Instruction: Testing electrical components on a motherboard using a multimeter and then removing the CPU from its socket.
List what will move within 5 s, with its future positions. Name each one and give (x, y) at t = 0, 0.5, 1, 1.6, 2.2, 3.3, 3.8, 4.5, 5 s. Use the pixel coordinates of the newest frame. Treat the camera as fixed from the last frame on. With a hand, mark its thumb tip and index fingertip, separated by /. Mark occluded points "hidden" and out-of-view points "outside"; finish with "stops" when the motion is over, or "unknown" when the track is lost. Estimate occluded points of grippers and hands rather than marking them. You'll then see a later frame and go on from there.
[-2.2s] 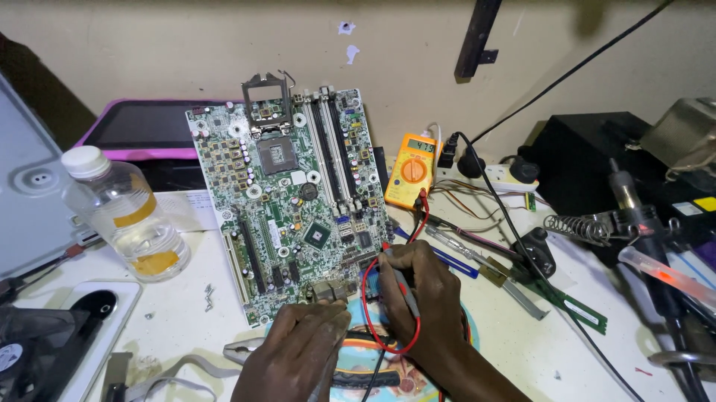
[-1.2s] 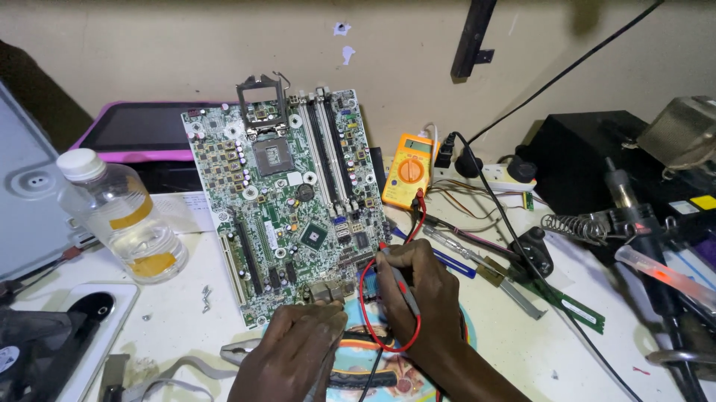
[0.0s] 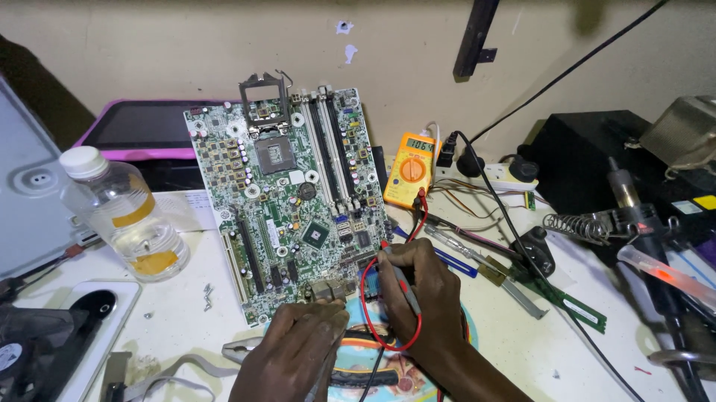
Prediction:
red-lead multimeter probe: (403, 285) (402, 286) (403, 284) (403, 284) (438, 272) (436, 265) stops
black-lead multimeter probe: (322, 367) (321, 367) (322, 367) (321, 368) (322, 367) (335, 350) stops
left hand: (345, 344)/(349, 313) (347, 344)/(348, 311) (347, 342)/(350, 311) (346, 341)/(349, 312) (345, 341)/(351, 314) (355, 335)/(363, 310) stops
right hand: (382, 265)/(390, 263) (382, 263)/(389, 265) (382, 262)/(391, 260) (383, 263)/(389, 264) (404, 250)/(412, 254) (410, 246)/(416, 251) stops

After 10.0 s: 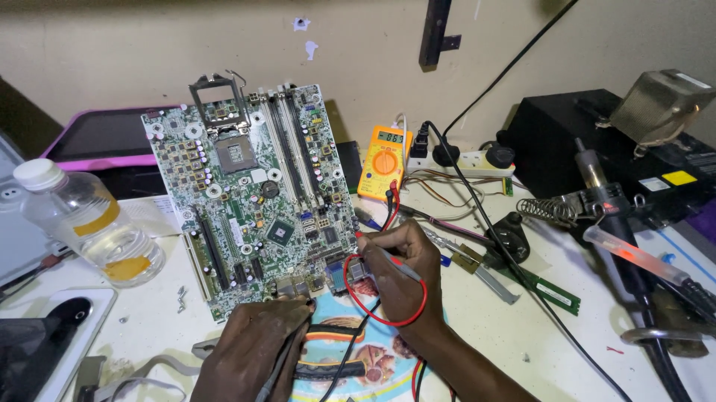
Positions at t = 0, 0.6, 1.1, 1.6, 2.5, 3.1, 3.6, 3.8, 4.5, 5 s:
black-lead multimeter probe: (284, 352) (282, 352) (319, 268) (325, 274) stops
left hand: (306, 333)/(314, 304) (306, 332)/(317, 306) (343, 253)/(338, 249) (345, 250)/(333, 259) (344, 251)/(337, 261) (346, 252)/(339, 259) (346, 252)/(336, 263) (346, 254)/(339, 260) (344, 251)/(336, 262) (344, 254)/(336, 254)

